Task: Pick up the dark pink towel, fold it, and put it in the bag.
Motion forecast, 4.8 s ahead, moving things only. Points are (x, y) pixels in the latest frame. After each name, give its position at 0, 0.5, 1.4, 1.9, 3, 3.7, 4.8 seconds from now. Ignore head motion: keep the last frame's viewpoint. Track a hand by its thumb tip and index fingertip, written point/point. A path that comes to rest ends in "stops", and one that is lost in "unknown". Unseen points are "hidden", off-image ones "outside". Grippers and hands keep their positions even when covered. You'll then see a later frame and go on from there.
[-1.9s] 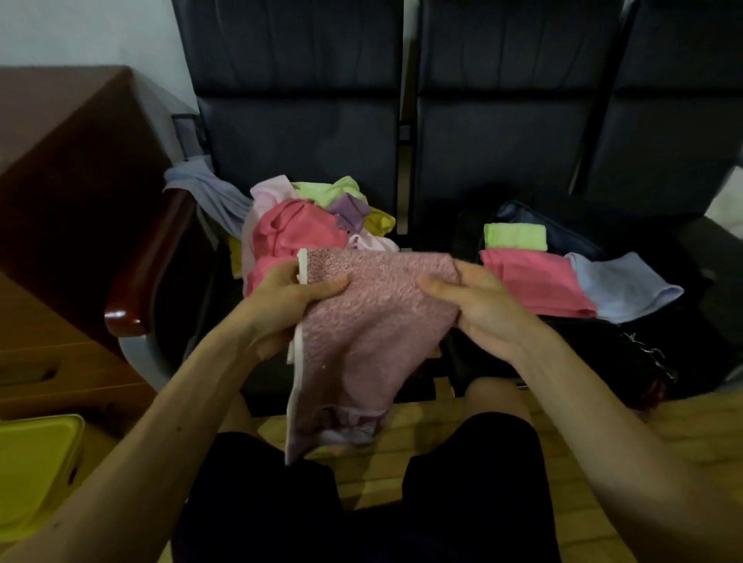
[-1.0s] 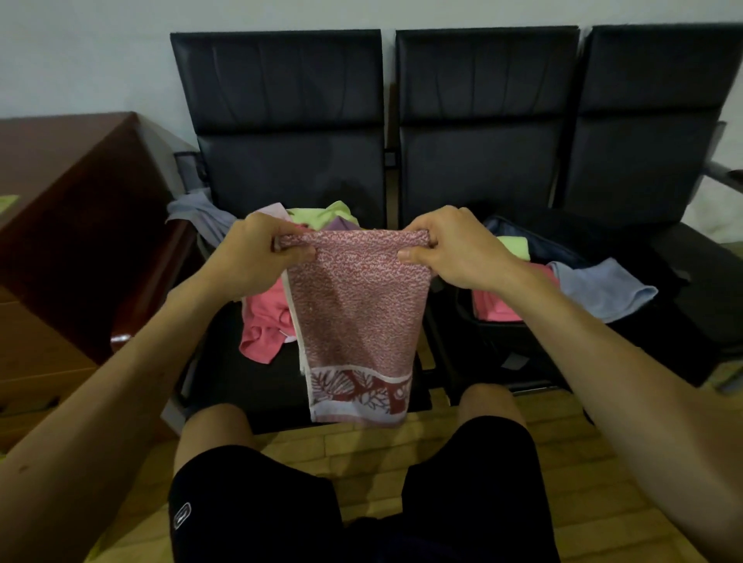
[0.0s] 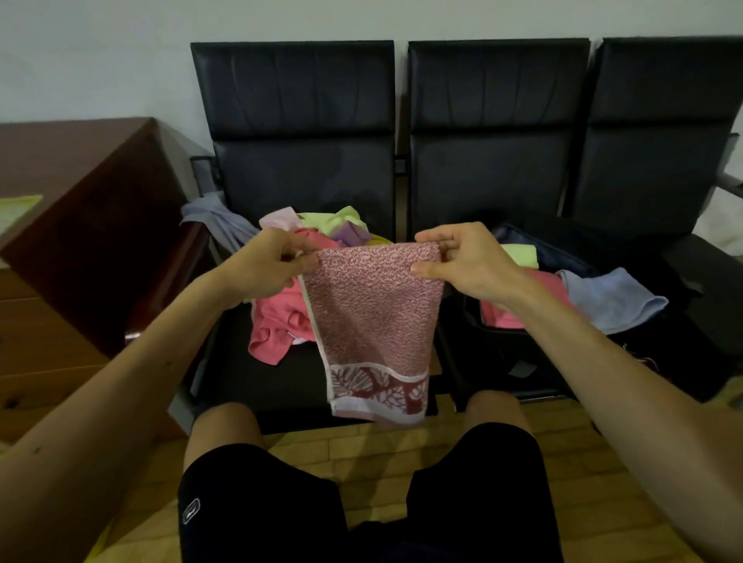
dark pink patterned towel: (374, 325) (370, 324) (368, 350) (364, 349) (361, 322) (374, 301) (509, 299)
left hand: (316, 258)/(333, 254) (326, 254)/(334, 244) (307, 231)/(298, 234) (293, 278)/(352, 299) (336, 309)/(309, 264) (348, 275)/(341, 259) (472, 293)/(479, 302)
right hand: (410, 273)/(414, 241) (411, 282)/(433, 270) (404, 337)/(391, 338) (403, 288)/(384, 291) (398, 316)/(405, 288) (411, 286)/(428, 267) (526, 277)/(519, 277)

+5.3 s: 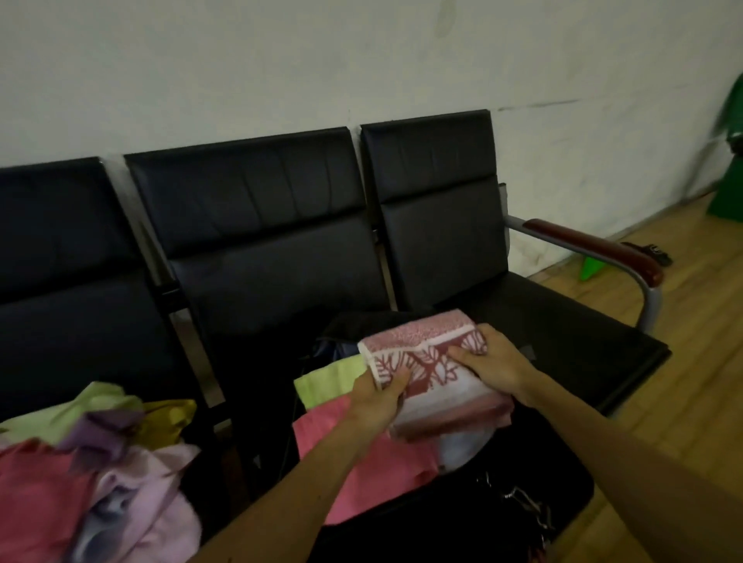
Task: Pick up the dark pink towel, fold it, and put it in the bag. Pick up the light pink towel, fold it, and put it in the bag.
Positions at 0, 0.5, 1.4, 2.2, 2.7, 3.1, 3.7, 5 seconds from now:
dark pink patterned towel: (434, 371) (453, 408) (442, 411) stops
light pink towel: (157, 511) (157, 511) (157, 511) (119, 544) outside outside hidden outside
left hand: (404, 370)/(407, 376) (448, 410)/(428, 412) outside outside outside unknown
right hand: (446, 347)/(461, 336) (468, 387)/(472, 371) outside outside outside unknown

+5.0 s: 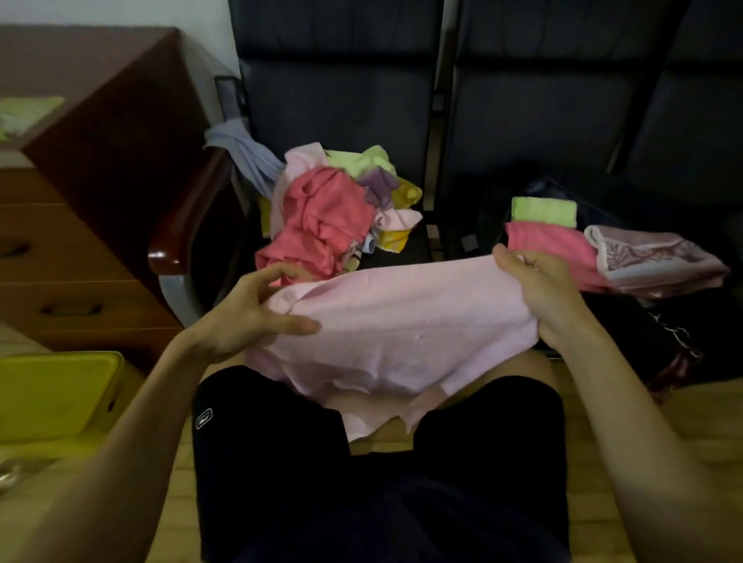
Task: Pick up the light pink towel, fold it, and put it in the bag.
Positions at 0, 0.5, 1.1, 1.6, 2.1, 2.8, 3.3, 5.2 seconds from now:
light pink towel: (395, 333) (377, 342) (380, 326) (382, 314) (387, 313) (393, 290) (389, 275) (403, 257)
left hand: (319, 333)/(316, 294) (276, 287)/(291, 306) (300, 268)/(303, 303) (371, 276)/(387, 275) (413, 310)/(403, 268) (387, 234)/(402, 250) (350, 212)/(366, 233) (300, 279)/(277, 297)
right hand: (491, 245)/(504, 281) (467, 280)/(477, 309) (453, 283)/(449, 301) (408, 279)/(406, 286) (417, 272)/(406, 283) (430, 282)/(439, 272) (421, 238)/(434, 235) (447, 204)/(418, 206)

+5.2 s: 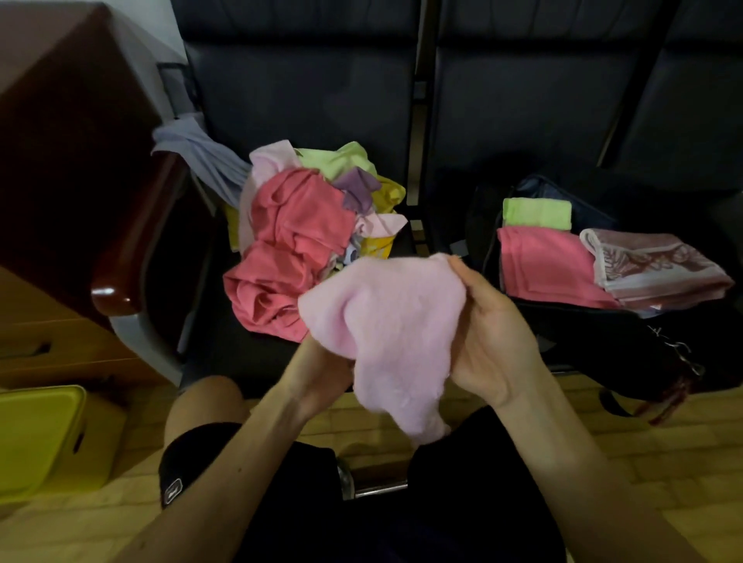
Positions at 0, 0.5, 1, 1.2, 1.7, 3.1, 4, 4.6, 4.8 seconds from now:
light pink towel: (395, 331) (411, 340) (355, 387) (359, 375) (365, 338) (349, 283) (393, 300) (395, 307) (394, 309)
left hand: (267, 371)/(238, 397) (384, 364)/(398, 372) (355, 315)/(364, 322) (352, 312)/(360, 320) (336, 276)/(340, 268) (311, 171)/(322, 149) (327, 201)/(330, 204) (335, 223)/(341, 219) (335, 216)/(341, 234)
right hand: (445, 259)/(408, 258) (498, 228)/(461, 226) (380, 333)/(358, 360) (381, 340)/(367, 340) (395, 265)/(391, 254) (437, 232)/(426, 232) (480, 233)/(488, 230) (474, 265)/(483, 264) (478, 268)/(478, 264)

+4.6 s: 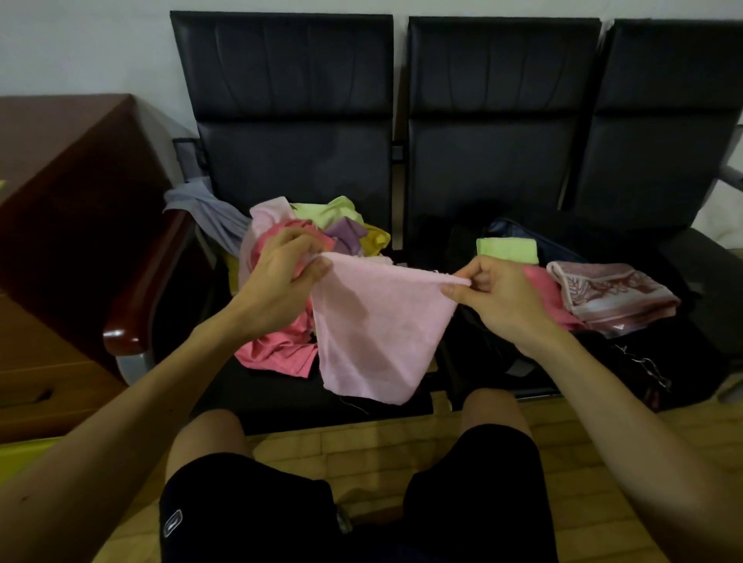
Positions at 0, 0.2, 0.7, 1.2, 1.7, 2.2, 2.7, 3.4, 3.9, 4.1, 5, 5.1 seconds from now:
light pink towel: (378, 325) (376, 325) (354, 380) (371, 374) (366, 380) (367, 370) (348, 293) (368, 278) (428, 340) (469, 336) (528, 290) (526, 293)
left hand: (325, 256)/(330, 254) (325, 249)/(330, 263) (298, 241)/(302, 248) (292, 289)/(350, 305) (338, 346)/(367, 354) (333, 331)/(333, 333) (312, 251)/(310, 238) (329, 218)/(330, 202) (399, 258)/(398, 255) (446, 315)/(437, 280) (508, 286)/(486, 247) (506, 289)/(481, 252)
right hand: (443, 288)/(450, 286) (445, 288)/(445, 285) (389, 357)/(378, 344) (405, 332)/(383, 332) (416, 318)/(382, 330) (397, 339)/(403, 309) (394, 266)/(396, 238) (431, 244)/(437, 254) (459, 338)/(453, 322) (499, 315)/(491, 305) (548, 279)/(553, 276) (545, 282)/(552, 280)

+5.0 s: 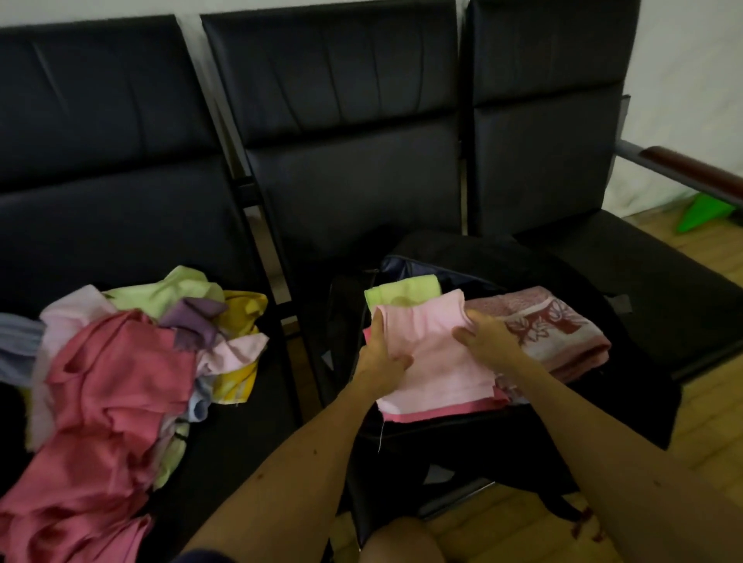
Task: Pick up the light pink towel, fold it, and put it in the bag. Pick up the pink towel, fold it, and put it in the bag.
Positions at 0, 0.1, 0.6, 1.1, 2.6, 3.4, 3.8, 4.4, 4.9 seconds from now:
bright pink towel: (75, 493) (75, 493) (75, 493) (92, 497) outside outside outside outside outside
left hand: (406, 357)/(371, 307) (405, 360)/(367, 313) (247, 442)/(249, 438) outside/(109, 549) unknown
right hand: (455, 332)/(461, 323) (453, 335)/(462, 328) (323, 394)/(331, 393) outside/(139, 537) unknown

